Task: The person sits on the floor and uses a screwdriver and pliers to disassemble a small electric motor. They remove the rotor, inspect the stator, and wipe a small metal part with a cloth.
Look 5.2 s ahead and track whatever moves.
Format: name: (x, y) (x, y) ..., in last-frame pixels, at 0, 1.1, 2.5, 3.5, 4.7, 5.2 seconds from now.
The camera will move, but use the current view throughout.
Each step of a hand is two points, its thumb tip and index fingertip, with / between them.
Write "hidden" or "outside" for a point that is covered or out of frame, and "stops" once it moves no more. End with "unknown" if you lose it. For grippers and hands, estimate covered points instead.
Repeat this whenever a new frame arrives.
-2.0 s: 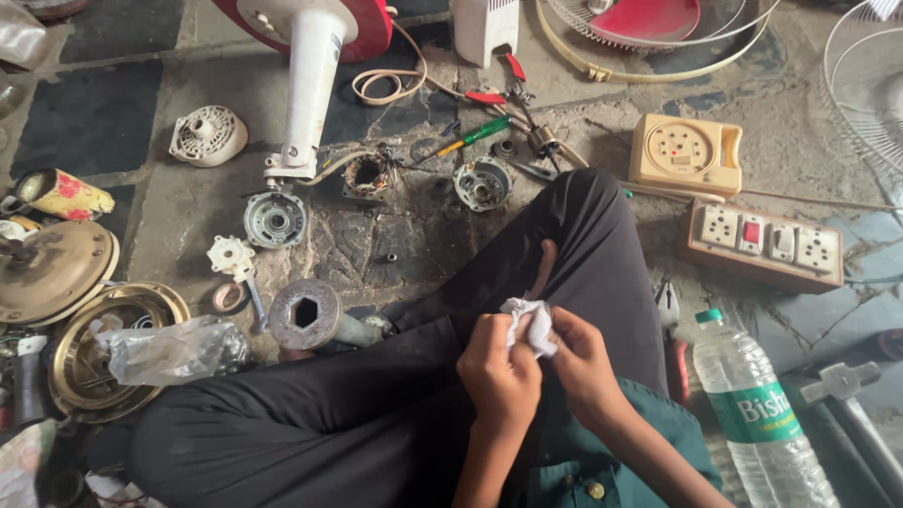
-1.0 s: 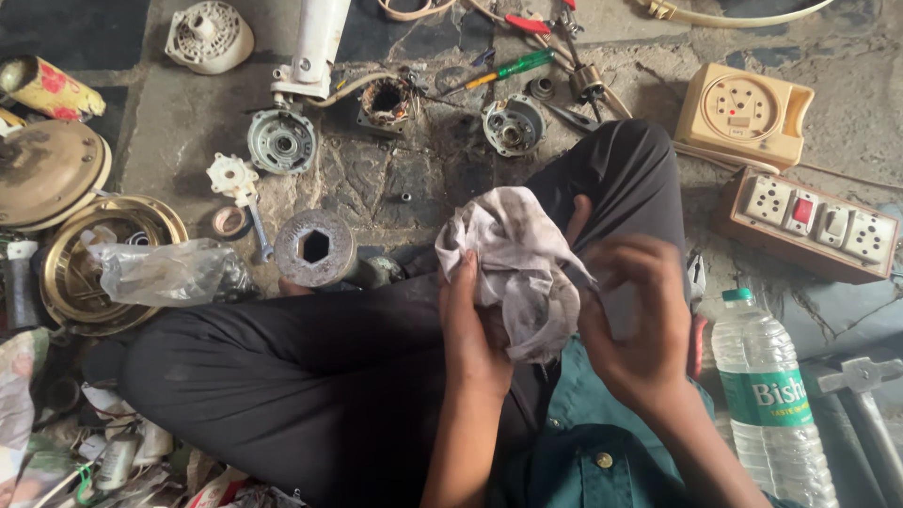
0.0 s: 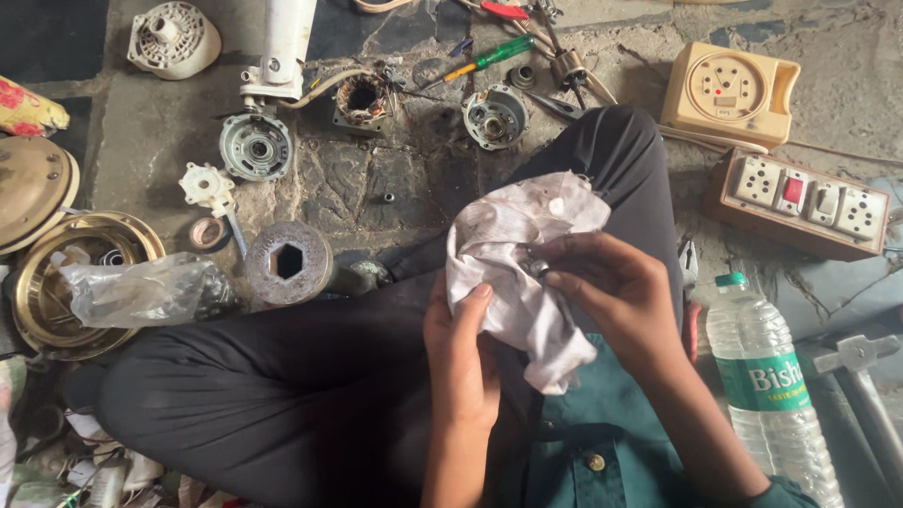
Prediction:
stained white cloth: (519, 268) (549, 328) (607, 344) (600, 329) (591, 316) (600, 329)
small round metal bushing: (538, 265) (641, 255) (641, 268) (642, 276) (635, 288) (630, 293)
left hand: (486, 291)/(477, 255) (458, 304)/(458, 267) (601, 286)/(614, 243) (624, 298)/(623, 260) (628, 314)/(621, 274) (612, 295)/(612, 273)
right hand: (551, 282)/(548, 248) (648, 274)/(649, 234) (663, 289)/(657, 254) (650, 301)/(664, 263) (649, 310)/(654, 272) (639, 315)/(649, 278)

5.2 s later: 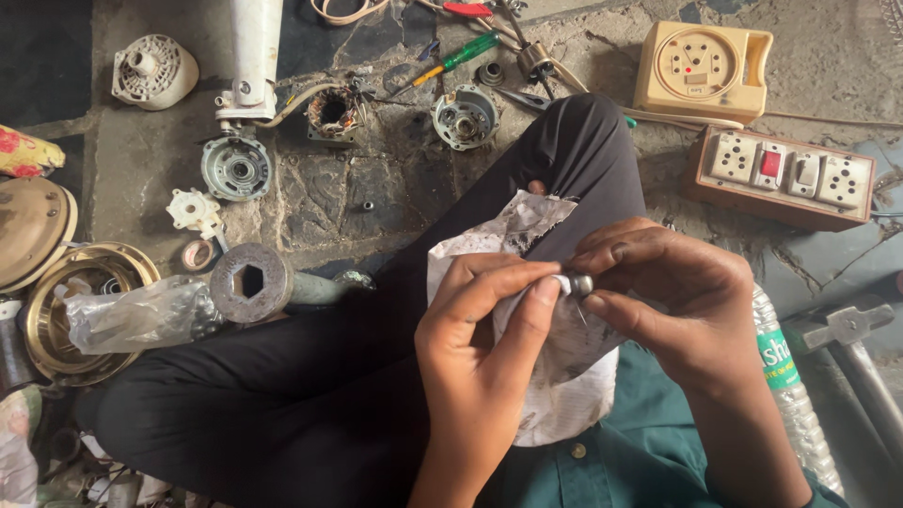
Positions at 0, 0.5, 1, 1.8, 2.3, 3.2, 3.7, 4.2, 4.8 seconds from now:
stained white cloth: (543, 325) (547, 329) (547, 332) (528, 308) (516, 300) (519, 299) (536, 324) (532, 296) (543, 304)
small round metal bushing: (581, 285) (575, 297) (581, 268) hidden hidden hidden hidden hidden (632, 280)
left hand: (554, 290)/(552, 269) (551, 297)/(543, 275) (548, 310)/(553, 281) (548, 285)/(548, 250) (542, 303)/(544, 271) (550, 312)/(564, 277) (564, 309)/(573, 285) (566, 312)/(593, 278) (581, 278)/(574, 277)
right hand: (592, 307)/(598, 269) (584, 317)/(594, 285) (594, 287)/(596, 249) (586, 269)/(576, 239) (633, 292)/(630, 291) (600, 302)/(610, 298) (605, 329)/(612, 282) (613, 273)/(674, 333) (643, 276)/(609, 267)

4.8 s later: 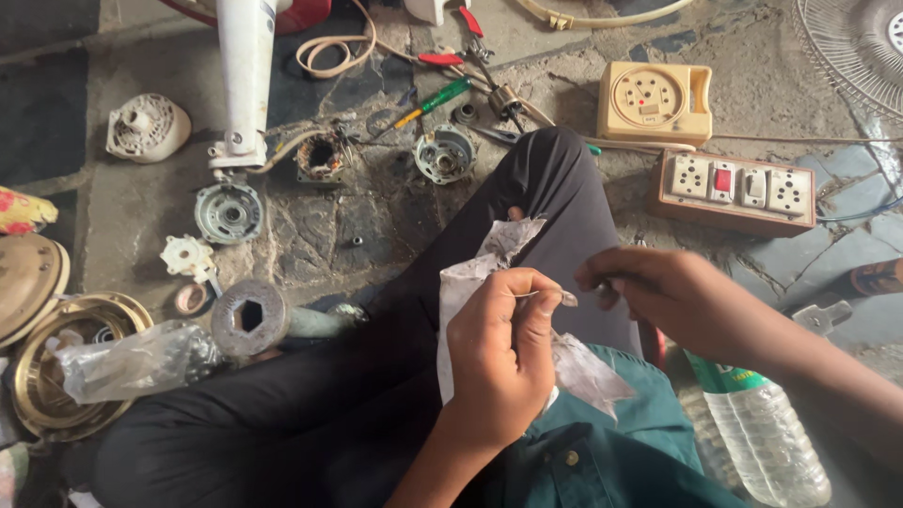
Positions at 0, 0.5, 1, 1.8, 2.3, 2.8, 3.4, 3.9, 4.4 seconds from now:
stained white cloth: (522, 317) (530, 321) (496, 308) (502, 317) (527, 336) (531, 353) (508, 329) (531, 340) (522, 348)
small round metal bushing: (605, 294) (591, 282) (586, 287) (585, 286) (559, 289) (564, 292) hidden hidden (544, 333)
left hand: (553, 291)/(547, 291) (555, 291)/(550, 288) (563, 293)/(546, 286) (557, 321)/(558, 290) (550, 311)/(540, 293) (553, 312)/(535, 279) (608, 324)/(584, 308) (580, 363)/(565, 353) (549, 350)/(542, 315)
right hand: (615, 289)/(584, 283) (616, 286)/(606, 281) (605, 300)/(612, 276) (602, 298)/(610, 281) (574, 306)/(604, 231) (583, 305)/(586, 283) (629, 248)/(693, 255) (595, 283)/(655, 291) (716, 219)/(710, 193)

